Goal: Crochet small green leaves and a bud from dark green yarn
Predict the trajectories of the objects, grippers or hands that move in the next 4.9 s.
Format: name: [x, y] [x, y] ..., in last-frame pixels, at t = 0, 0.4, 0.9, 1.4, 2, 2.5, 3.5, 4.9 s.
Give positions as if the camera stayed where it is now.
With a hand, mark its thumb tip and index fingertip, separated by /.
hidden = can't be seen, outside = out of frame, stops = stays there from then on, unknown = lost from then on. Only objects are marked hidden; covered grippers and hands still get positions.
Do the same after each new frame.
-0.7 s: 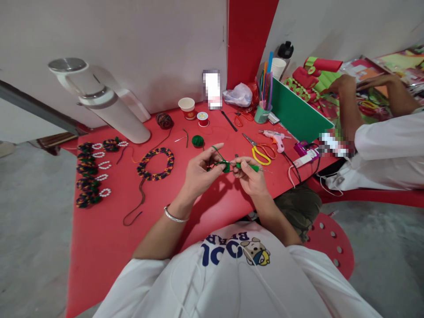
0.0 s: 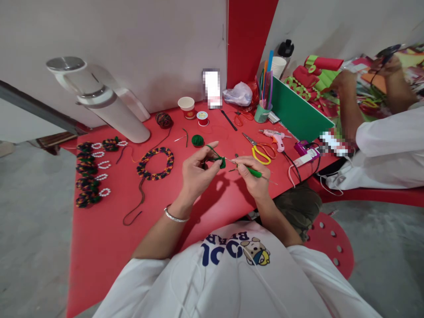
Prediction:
left hand: [221, 161]/[219, 161] [224, 161]/[217, 139] [221, 159]/[213, 136] [220, 158]/[211, 135] [221, 158]/[203, 128] [220, 157]/[203, 128] [221, 154]/[206, 129] [226, 159]/[209, 129]
right hand: [239, 165]/[234, 162] [240, 165]/[235, 162] [235, 169]/[232, 166] [236, 160]/[231, 155] [238, 154]/[231, 150] [247, 157]/[231, 160] [246, 158]/[230, 160] [237, 163]/[225, 161]

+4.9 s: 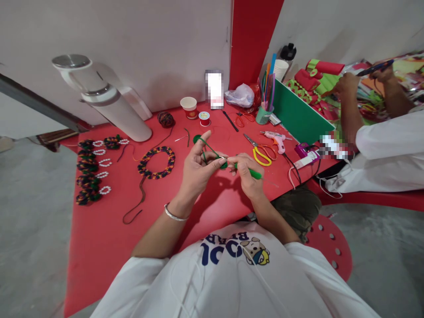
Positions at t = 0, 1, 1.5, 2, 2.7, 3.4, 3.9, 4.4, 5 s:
small dark green crochet piece: [224, 164] [233, 157] [235, 157] [228, 162] [227, 163] stops
left hand: [228, 159]/[212, 129] [200, 148]/[212, 143] [209, 150]/[210, 169] [228, 160]/[218, 134] [228, 160]/[213, 130] [227, 167]/[216, 132] [223, 166]/[218, 135] [224, 165]/[219, 136] [220, 163]/[219, 136]
right hand: [240, 164]/[228, 161] [238, 160]/[239, 162] [240, 159]/[241, 162] [232, 164]/[232, 166] [235, 165]/[228, 158] [231, 165]/[229, 161] stops

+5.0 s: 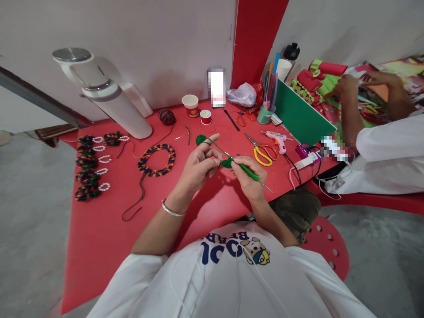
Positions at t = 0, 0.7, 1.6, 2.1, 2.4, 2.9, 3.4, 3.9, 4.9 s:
left hand: [221, 161]/[221, 134] [223, 161]/[221, 136] [231, 161]/[220, 135] [231, 164]/[220, 134] [231, 166]/[222, 135] [224, 165]/[218, 132] [226, 154]/[225, 141] [226, 156]/[226, 142] unknown

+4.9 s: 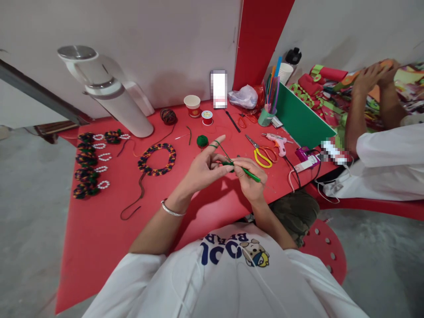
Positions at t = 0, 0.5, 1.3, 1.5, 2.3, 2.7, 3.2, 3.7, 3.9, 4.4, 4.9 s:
green-handled crochet hook: [248, 172] [248, 176] [255, 164] [256, 165] [250, 178] [241, 185] [238, 189] [239, 187] [240, 191] [249, 183] [253, 170]
right hand: [236, 166]/[232, 164] [237, 172]/[233, 168] [248, 163]/[243, 166] [247, 165]/[242, 168] [234, 170]/[228, 170] [228, 174]/[221, 169] [228, 174]/[219, 169] [231, 175]/[223, 170] [230, 176]/[225, 174] [234, 180]/[228, 180] [243, 169]/[236, 172]

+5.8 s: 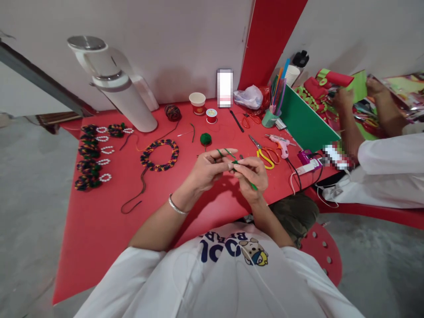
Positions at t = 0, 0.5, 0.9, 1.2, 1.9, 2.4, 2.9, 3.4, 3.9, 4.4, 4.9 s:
green-handled crochet hook: [248, 180] [260, 175] [265, 175] [266, 173] [267, 174] [267, 172] [252, 171] [248, 178] [255, 168] [254, 170] [241, 183]
small dark green crochet piece: [234, 165] [232, 170] [229, 173] [227, 176] [229, 175] [228, 175] [231, 165] [229, 165] [226, 168] [225, 165] [227, 159]
left hand: [237, 166]/[237, 152] [233, 171]/[238, 160] [227, 174]/[235, 166] [225, 177]/[233, 173] [235, 179]/[239, 170] [232, 180]/[238, 172] [238, 166]/[236, 153] [230, 161]/[230, 158] [227, 163]/[228, 165] [226, 161]/[226, 164] [230, 158]/[227, 154]
right hand: [237, 172]/[233, 166] [245, 178]/[239, 172] [248, 180]/[242, 176] [250, 181]/[243, 179] [250, 182]/[245, 178] [253, 180]/[247, 178] [237, 168]/[234, 164] [235, 169]/[229, 166] [242, 167]/[236, 167] [238, 168]/[233, 170] [228, 173]/[223, 167]

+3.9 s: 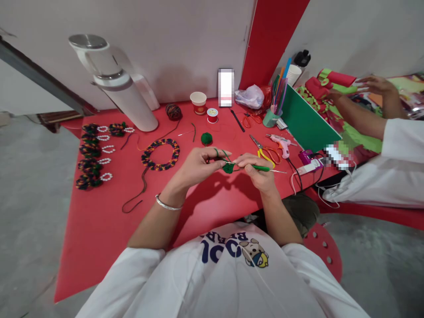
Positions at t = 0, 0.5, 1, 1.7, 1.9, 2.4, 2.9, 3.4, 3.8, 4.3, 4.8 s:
green-handled crochet hook: [256, 168] [256, 170] [242, 183] [252, 178] [258, 176] [257, 180] [247, 187] [245, 188] [246, 187] [266, 167] [256, 175]
small dark green crochet piece: [228, 168] [226, 165] [229, 159] [229, 164] [230, 166] [231, 166] [230, 164] [230, 161] [229, 161] [235, 168] [232, 166]
left hand: [229, 163]/[229, 165] [227, 161]/[228, 164] [232, 159]/[229, 154] [229, 162]/[230, 154] [231, 165]/[230, 161] [232, 162]/[231, 162] [225, 161]/[221, 168] [230, 163]/[228, 161] [226, 160]/[226, 163] [235, 165]/[236, 156] [238, 161]/[234, 157]
right hand: [244, 167]/[237, 167] [239, 168]/[234, 170] [229, 173]/[225, 167] [235, 174]/[229, 172] [240, 175]/[235, 175] [239, 176]/[235, 175] [237, 173]/[231, 173] [235, 173]/[230, 172] [235, 174]/[228, 173] [250, 167]/[242, 169] [242, 169]/[235, 166]

